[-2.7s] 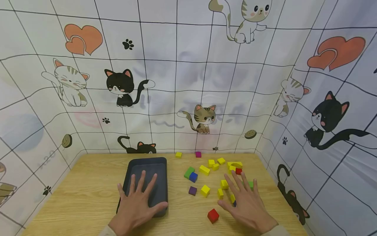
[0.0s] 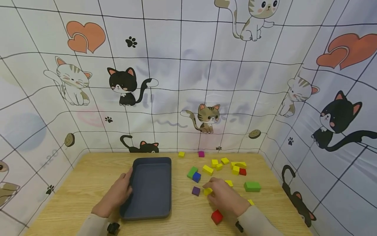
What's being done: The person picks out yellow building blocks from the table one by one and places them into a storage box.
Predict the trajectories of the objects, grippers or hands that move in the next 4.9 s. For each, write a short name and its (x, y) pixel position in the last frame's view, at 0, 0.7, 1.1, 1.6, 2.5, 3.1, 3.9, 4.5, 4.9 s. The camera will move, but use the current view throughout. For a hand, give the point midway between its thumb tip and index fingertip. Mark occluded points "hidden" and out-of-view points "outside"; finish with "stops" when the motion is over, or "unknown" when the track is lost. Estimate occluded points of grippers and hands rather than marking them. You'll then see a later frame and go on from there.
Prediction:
yellow cube block: (208, 191) (204, 189) (191, 186) (166, 193) (139, 206) stops
right hand: (208, 193) (204, 190) (191, 188) (166, 195) (140, 208) (160, 190) (204, 166) (219, 165) (219, 164)

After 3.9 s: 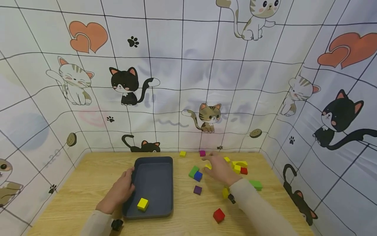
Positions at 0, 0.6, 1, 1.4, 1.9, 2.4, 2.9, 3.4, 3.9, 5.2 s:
small thin yellow block: (221, 165) (221, 165) (220, 163) (221, 163) (220, 164) (209, 164) (192, 170) (175, 180) (167, 193) (165, 201)
right hand: (205, 165) (221, 164) (220, 163) (222, 164) (221, 164) (210, 165) (193, 171) (175, 182) (166, 195) (164, 195)

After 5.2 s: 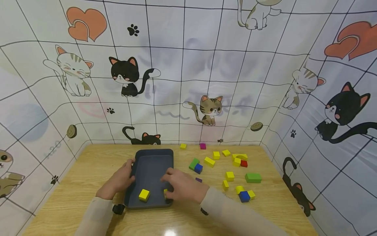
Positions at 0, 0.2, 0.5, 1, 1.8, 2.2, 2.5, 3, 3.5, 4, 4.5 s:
flat square yellow block: (183, 146) (183, 146) (183, 146) hidden hidden (182, 150) (184, 154) (184, 156) (181, 158) (174, 163) (163, 177)
right hand: (165, 187) (164, 180) (170, 166) (180, 151) (182, 153) (184, 154) (186, 155) (186, 157) (182, 160) (174, 165) (163, 180)

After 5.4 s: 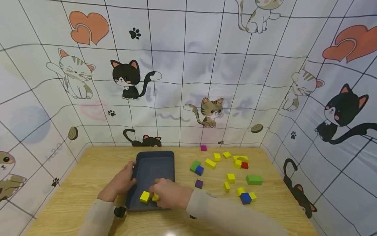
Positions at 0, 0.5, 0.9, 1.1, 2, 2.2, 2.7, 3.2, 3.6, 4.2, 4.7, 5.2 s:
long rectangular yellow block: (210, 163) (210, 163) (210, 163) (210, 163) (210, 163) (210, 163) (210, 163) (208, 162) (208, 162) (208, 163) (205, 161) (202, 161)
right hand: (156, 202) (155, 200) (159, 192) (163, 187) (184, 167) (189, 164) (203, 161) (208, 164) (210, 165) (209, 165) (205, 164) (202, 163)

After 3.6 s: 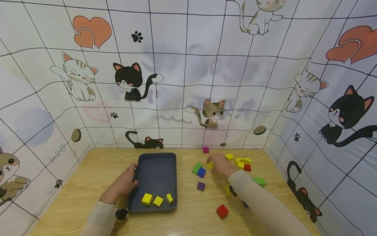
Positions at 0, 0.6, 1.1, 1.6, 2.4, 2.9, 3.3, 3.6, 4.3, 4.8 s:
long rectangular yellow block: (210, 165) (210, 165) (207, 164) (204, 163) (193, 166) (184, 169) (175, 172) (170, 176) (165, 184) (164, 186)
right hand: (212, 167) (211, 168) (208, 166) (204, 165) (192, 168) (183, 170) (175, 174) (170, 178) (165, 185) (165, 188)

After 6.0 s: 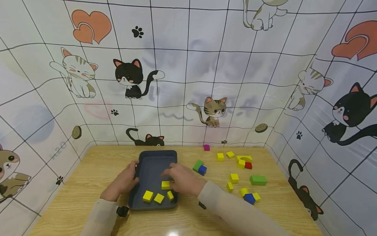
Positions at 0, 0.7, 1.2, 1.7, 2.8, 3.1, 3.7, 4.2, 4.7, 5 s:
yellow cube block: (220, 157) (220, 157) (220, 157) hidden (218, 156) (218, 156) (218, 157) (215, 156) (208, 157) (202, 157)
right hand: (168, 181) (182, 171) (194, 163) (206, 159) (217, 158) (218, 159) (217, 159) (213, 159) (207, 158) (202, 158)

